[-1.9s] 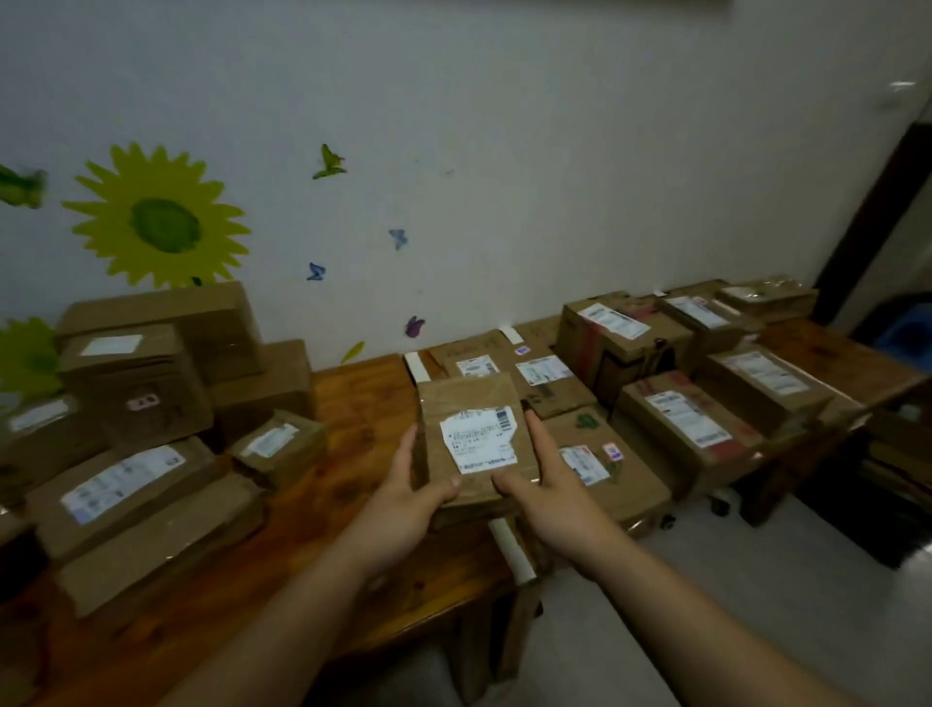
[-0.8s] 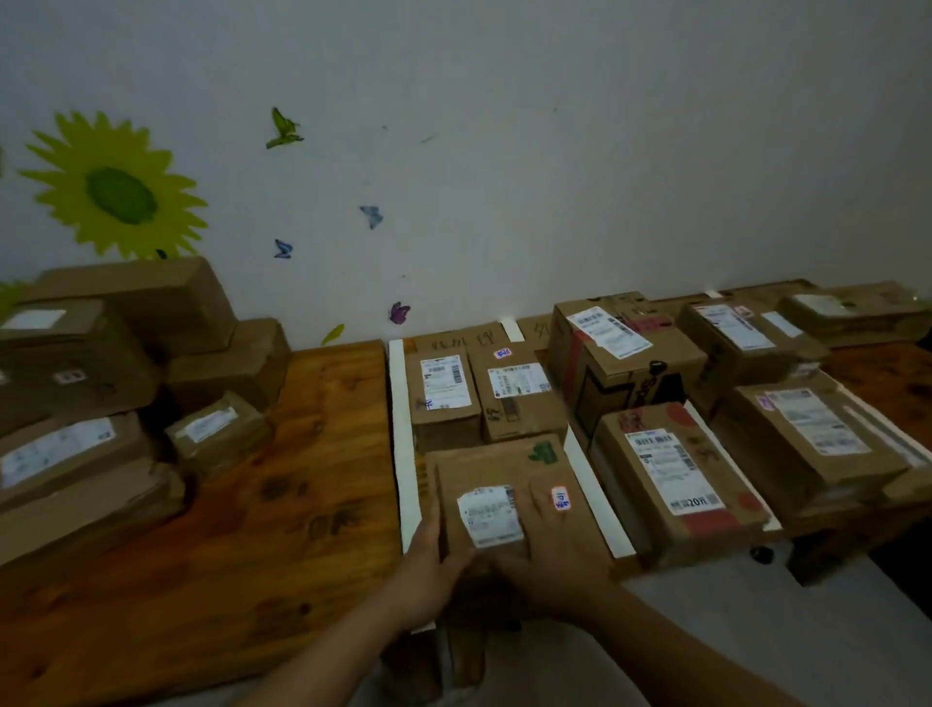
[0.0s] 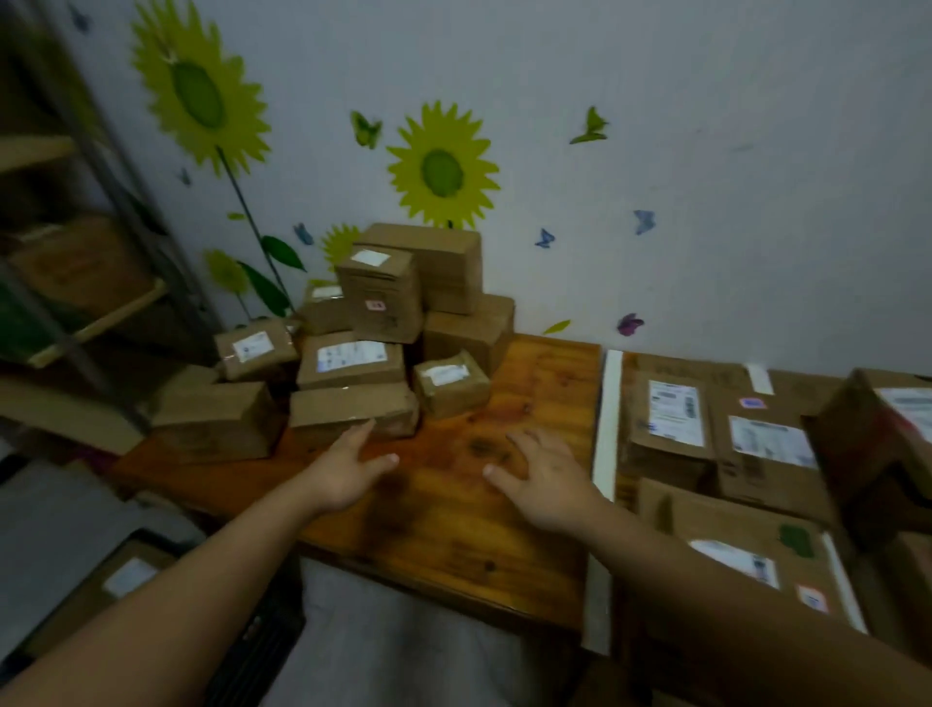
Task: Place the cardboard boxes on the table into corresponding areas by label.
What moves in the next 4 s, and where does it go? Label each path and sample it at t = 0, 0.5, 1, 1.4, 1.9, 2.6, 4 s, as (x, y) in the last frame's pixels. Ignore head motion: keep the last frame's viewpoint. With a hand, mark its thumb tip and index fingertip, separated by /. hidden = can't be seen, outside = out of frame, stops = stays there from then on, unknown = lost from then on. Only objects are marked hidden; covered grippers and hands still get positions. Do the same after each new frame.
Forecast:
long taped cardboard box with yellowish label: (354, 410) (354, 410) (353, 414) (343, 424) (294, 370) (339, 318) (906, 623)
left hand: (399, 449)/(375, 413) (291, 399)/(277, 390) (299, 380)/(296, 398) (293, 408)/(296, 411) (222, 367)/(215, 335) (244, 313)/(228, 269) (871, 605)/(828, 509)
right hand: (482, 462)/(500, 425) (380, 399)/(403, 387) (381, 391)/(399, 390) (391, 398)/(400, 401) (342, 383)/(372, 342) (428, 313)/(482, 262) outside

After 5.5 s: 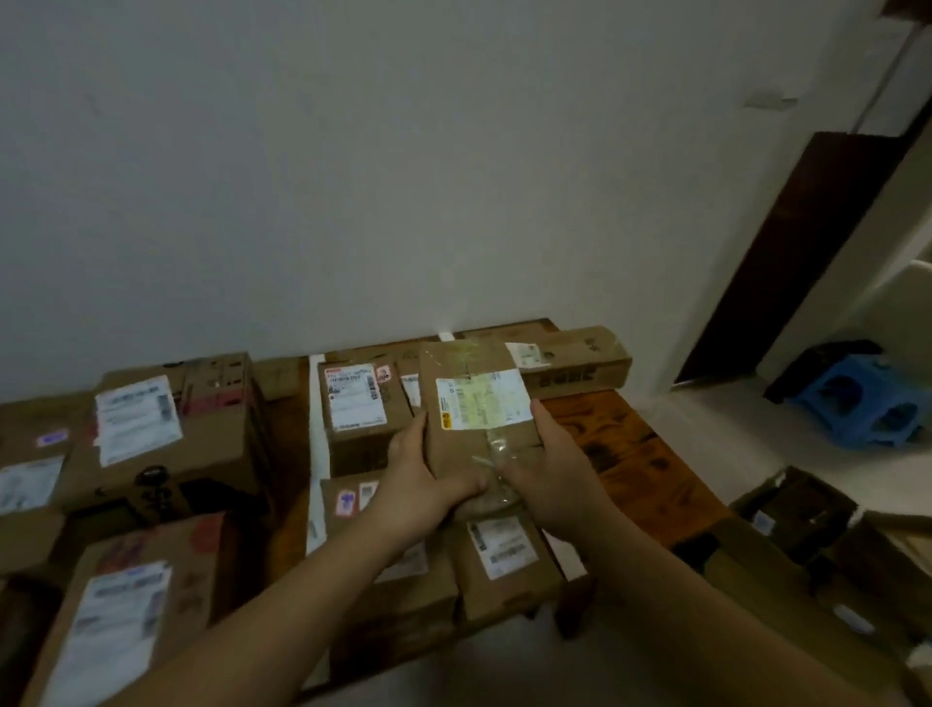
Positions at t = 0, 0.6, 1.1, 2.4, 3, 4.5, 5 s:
long taped cardboard box with yellowish label: (481, 415) (532, 513) (513, 509) hidden hidden hidden hidden
left hand: (485, 478)/(438, 401) (570, 615)/(494, 503) (512, 581)/(481, 506) unknown
right hand: (488, 450)/(504, 398) (555, 556)/(555, 489) (532, 540)/(525, 482) outside unknown

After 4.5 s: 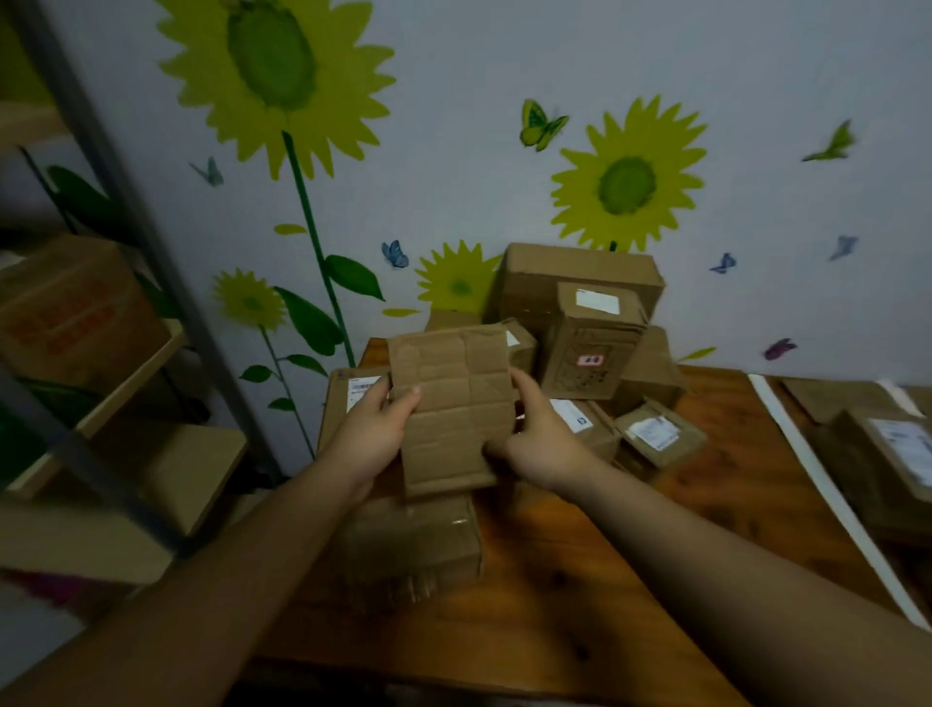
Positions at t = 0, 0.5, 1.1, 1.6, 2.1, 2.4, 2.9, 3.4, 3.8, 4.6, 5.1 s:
flat cardboard box with handwriting and white label: (453, 408) (648, 430) outside outside outside outside hidden hidden hidden outside outside
left hand: (414, 379)/(418, 375) (580, 406)/(586, 369) (918, 549)/(923, 451) outside outside outside outside unknown
right hand: (477, 440)/(491, 375) (724, 395)/(701, 411) outside outside outside outside unknown

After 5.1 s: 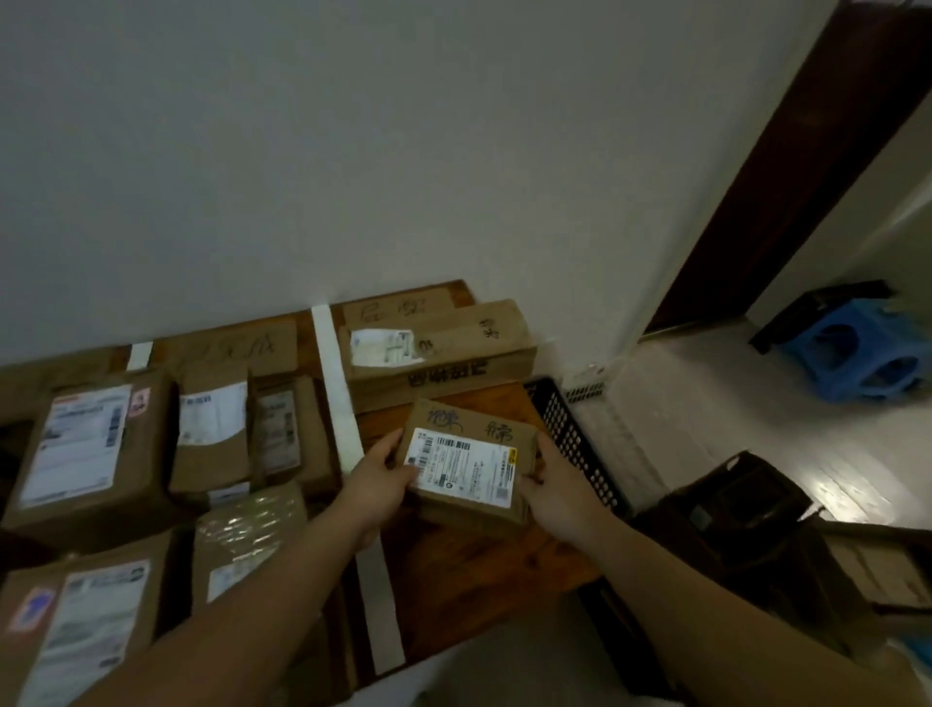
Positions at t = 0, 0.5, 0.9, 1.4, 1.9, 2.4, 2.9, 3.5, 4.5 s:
flat cardboard box with handwriting and white label: (466, 464) (475, 474) (439, 483) (399, 441) stops
left hand: (415, 469)/(404, 428) (468, 482)/(415, 462) (453, 494)/(413, 468) (380, 505)/(382, 441) (280, 498)/(236, 439) outside unknown
right hand: (507, 472)/(518, 423) (505, 463)/(490, 418) (498, 516)/(477, 455) (443, 483)/(432, 436) (351, 461)/(347, 407) outside unknown

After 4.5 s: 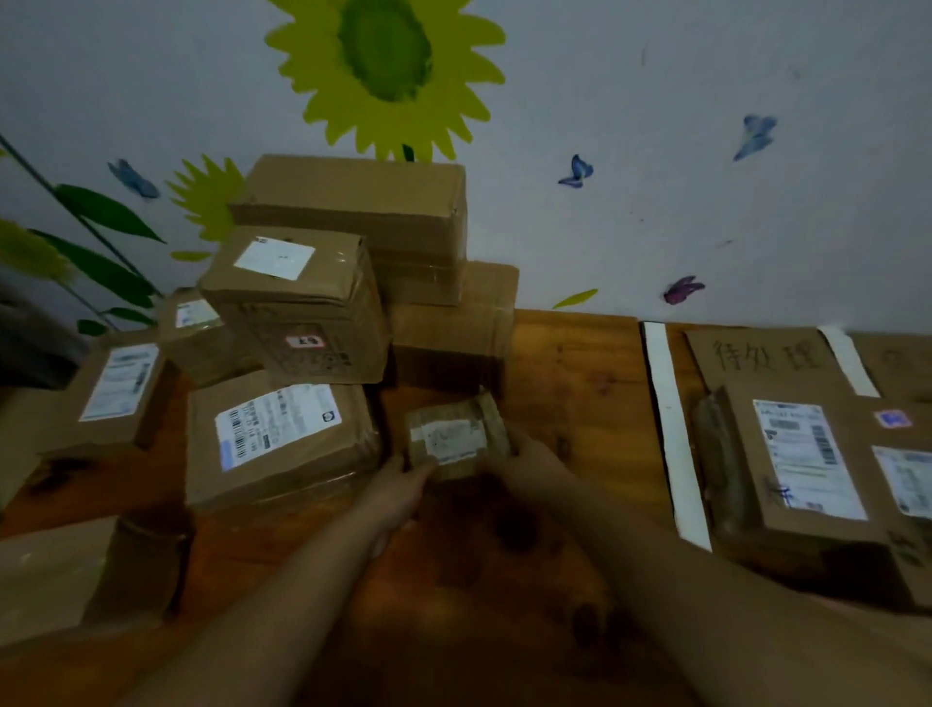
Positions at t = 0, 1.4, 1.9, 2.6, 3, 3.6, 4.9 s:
small square taped cardboard box: (456, 440) hidden hidden hidden hidden outside outside

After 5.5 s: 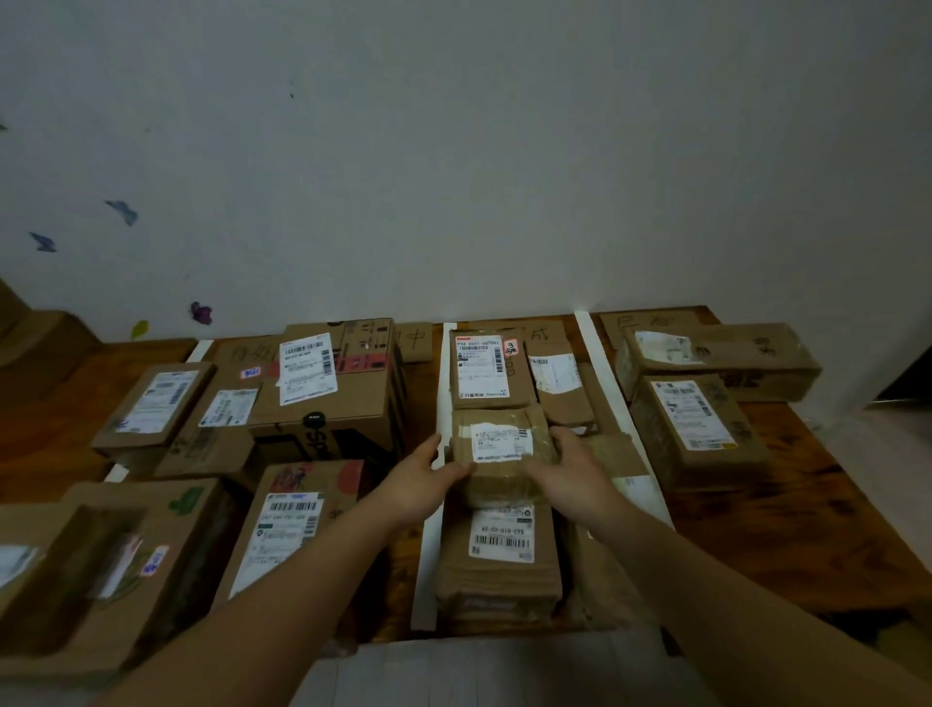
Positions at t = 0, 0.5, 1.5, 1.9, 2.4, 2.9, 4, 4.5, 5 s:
small square taped cardboard box: (501, 449) (464, 467) stops
tall cardboard box with red sticker and blue-white label: hidden outside outside outside outside outside outside outside (71, 484)
left hand: (469, 455)/(443, 428) (223, 446)/(218, 395) outside outside outside outside outside outside outside
right hand: (512, 458)/(524, 436) (315, 438)/(356, 382) outside outside outside outside outside outside outside

